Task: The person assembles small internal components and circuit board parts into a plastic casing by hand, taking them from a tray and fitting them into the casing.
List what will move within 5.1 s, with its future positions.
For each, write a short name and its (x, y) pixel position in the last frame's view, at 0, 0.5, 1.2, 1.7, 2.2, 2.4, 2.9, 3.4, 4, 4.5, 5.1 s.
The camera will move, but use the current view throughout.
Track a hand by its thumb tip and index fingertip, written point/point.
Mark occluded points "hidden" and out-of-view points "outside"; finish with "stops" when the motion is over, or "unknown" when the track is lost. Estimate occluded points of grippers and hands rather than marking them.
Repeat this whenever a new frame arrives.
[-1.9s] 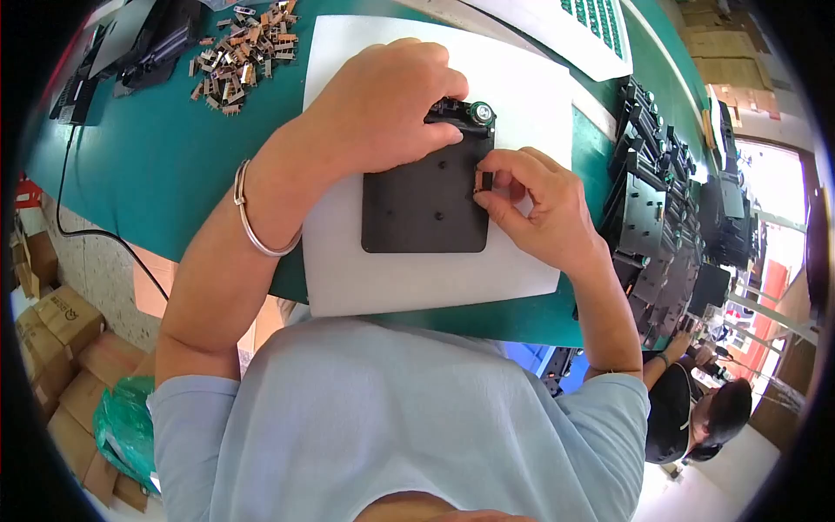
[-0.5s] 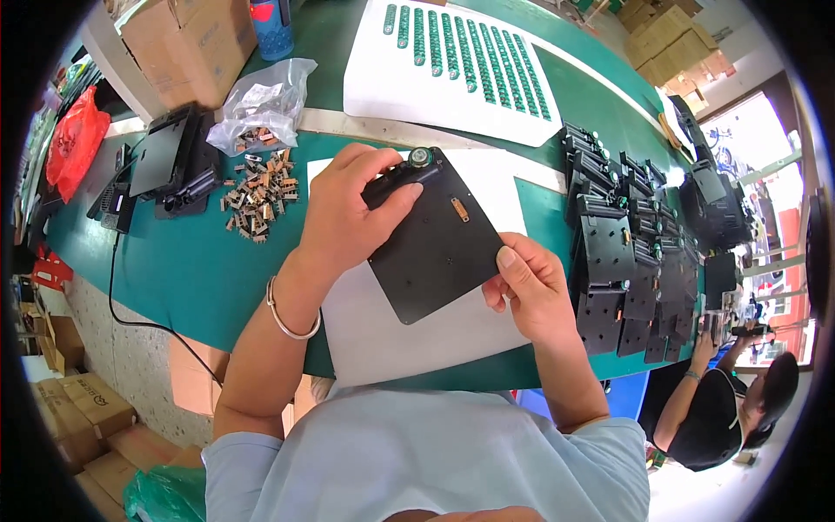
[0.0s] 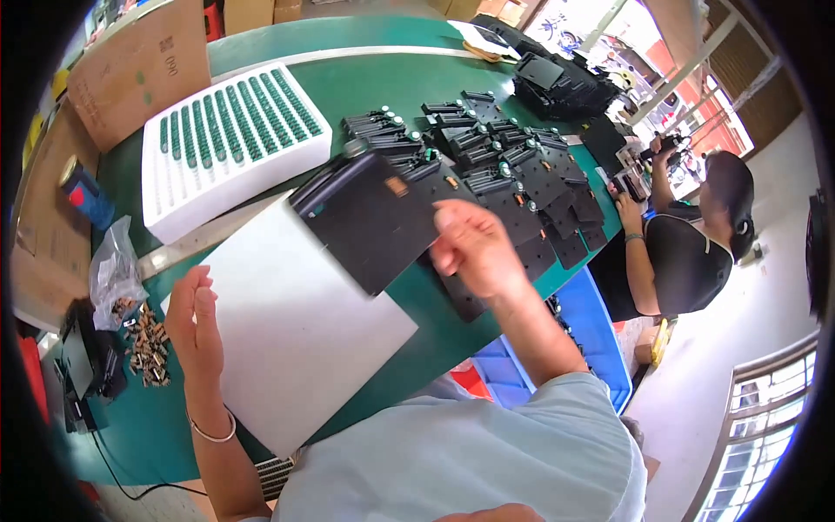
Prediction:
black plastic casing: (368, 219) (580, 154) (576, 170) hidden hidden hidden hidden hidden hidden hidden hidden
black plastic casing: (78, 355) (78, 355) (78, 355) (78, 355) (78, 355) (78, 355) (78, 355) (78, 355) (79, 352) (67, 349) (132, 247)
small copper slide switch: (397, 187) (597, 157) hidden hidden hidden hidden hidden hidden hidden hidden hidden
left hand: (202, 286)/(204, 271) (220, 290)/(217, 282) (245, 287)/(238, 279) (262, 283)/(255, 277) (264, 282)/(251, 257) (260, 286)/(252, 266) (268, 281)/(259, 279) (275, 262)/(269, 259) (245, 271)/(252, 243) (257, 257)/(256, 232) (270, 272)/(267, 269)
right hand: (446, 211)/(432, 217) (607, 175)/(601, 175) (602, 181)/(597, 192) (504, 103)/(500, 99) (177, 321)/(161, 315) (188, 285)/(176, 274) (243, 237)/(236, 225) (110, 348)/(87, 325) (105, 366)/(85, 347) (80, 342)/(78, 332) (151, 180)/(156, 205)

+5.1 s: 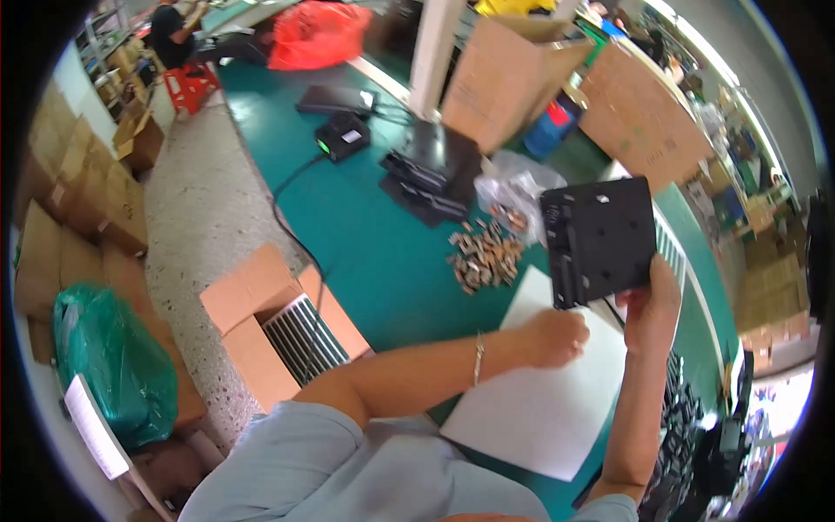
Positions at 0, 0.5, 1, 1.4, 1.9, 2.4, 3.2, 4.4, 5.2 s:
black plastic casing: (600, 241) (588, 382) (551, 390) (564, 391) (552, 386) (550, 386) (551, 390) (549, 395) (550, 387)
left hand: (576, 351)/(574, 346) (589, 305)/(589, 314) (586, 334)/(591, 330) (586, 340)/(591, 333) (577, 338)/(586, 332) (578, 345)/(585, 331) (562, 369)/(575, 352) stops
right hand: (657, 256)/(638, 263) (600, 426)/(595, 412) (534, 435)/(520, 426) (548, 432)/(525, 433) (552, 449)/(541, 435) (578, 423)/(580, 412) (647, 268)/(648, 265) (622, 195)/(621, 193) (612, 347)/(612, 335)

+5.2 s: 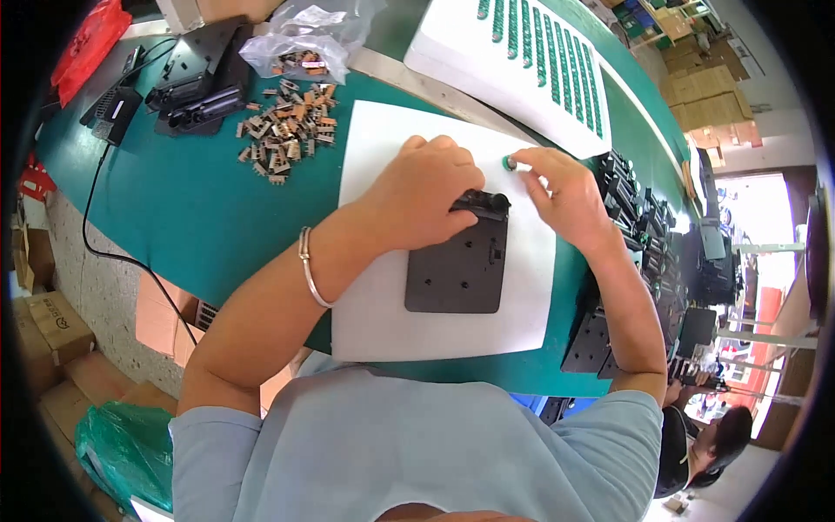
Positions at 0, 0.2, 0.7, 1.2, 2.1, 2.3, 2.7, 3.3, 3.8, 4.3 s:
small round green circuit board: (509, 163) (508, 162) (508, 164) (503, 170) (506, 181) (494, 190) (493, 191) (491, 191) (490, 194) (484, 198)
left hand: (465, 221)/(473, 194) (459, 218)/(468, 192) (453, 208)/(461, 181) (453, 205)/(461, 180) (453, 206)/(459, 179) (454, 205)/(458, 178) (454, 205)/(459, 179) (453, 205)/(459, 178) (449, 207)/(462, 178) (445, 210)/(456, 182)
right hand: (530, 172)/(522, 156) (538, 169)/(530, 154) (515, 172)/(513, 159) (524, 173)/(521, 158) (511, 192)/(513, 179) (501, 202)/(504, 190) (503, 199)/(504, 192) (505, 196)/(502, 188) (514, 182)/(508, 173) (561, 132)/(560, 123)

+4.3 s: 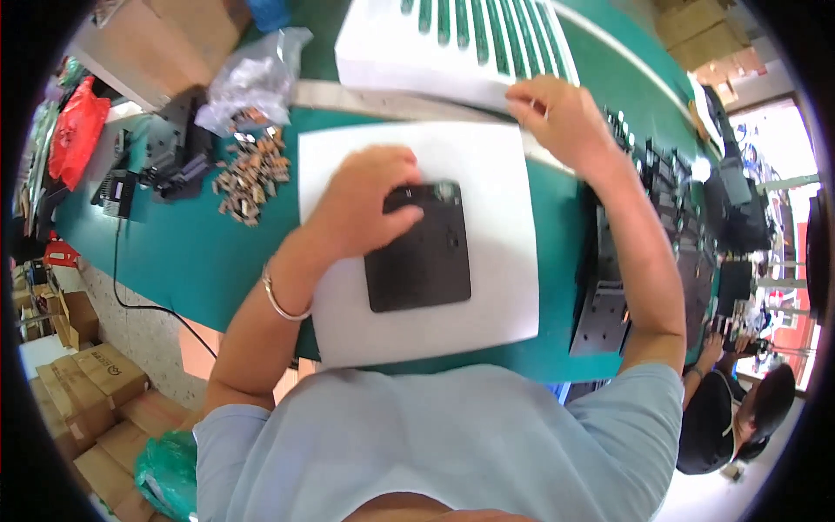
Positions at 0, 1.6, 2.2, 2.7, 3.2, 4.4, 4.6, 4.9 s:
black plastic casing: (417, 248) (435, 249) (434, 251) (445, 260) (426, 260) stops
small round green circuit board: (446, 193) hidden hidden (469, 202) (460, 201) stops
small copper slide switch: hidden hidden (286, 146) (295, 158) (501, 170) (501, 172) (500, 174) (474, 208)
left hand: (412, 213)/(414, 184) (434, 211)/(443, 167) (435, 211)/(440, 168) (447, 215)/(454, 176) (429, 223)/(434, 195) (423, 221)/(429, 189) stops
right hand: (514, 105)/(514, 96) (308, 165)/(281, 143) (305, 147)/(291, 146) (308, 164)/(300, 152) (511, 168)/(504, 160) (504, 179)/(503, 171) (501, 185)/(501, 178) (482, 222)/(479, 209)

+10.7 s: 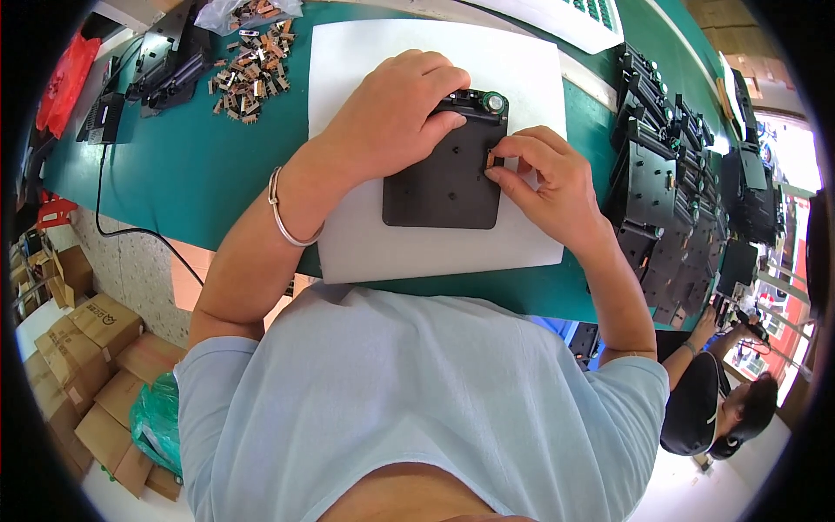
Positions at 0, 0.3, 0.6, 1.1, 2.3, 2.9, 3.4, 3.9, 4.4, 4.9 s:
black plastic casing: (444, 162) (444, 162) (444, 162) (444, 161) (472, 129) (474, 131) (471, 129) (474, 125) (721, 223) (696, 254)
small round green circuit board: (494, 102) (496, 103) (495, 102) (493, 97) (489, 51) (487, 49) (476, 43) (475, 27) hidden hidden
small copper slide switch: (492, 161) (493, 161) (492, 159) (492, 156) (517, 117) (516, 114) (513, 107) (505, 90) (743, 228) hidden
left hand: (454, 117)/(462, 85) (454, 117)/(464, 85) (454, 117)/(464, 84) (453, 111)/(458, 79) (455, 85)/(448, 44) (451, 81)/(447, 46) (450, 79)/(435, 47) (400, 57)/(395, 30) (395, 43)/(404, 27) (389, 47)/(391, 38)
right hand: (497, 175)/(499, 154) (499, 170)/(499, 154) (497, 168)/(499, 156) (500, 168)/(509, 134) (515, 134)/(509, 112) (526, 125)/(509, 110) (531, 120)/(512, 121) (547, 154)/(530, 167) (733, 264)/(726, 260) (708, 279)/(704, 277)

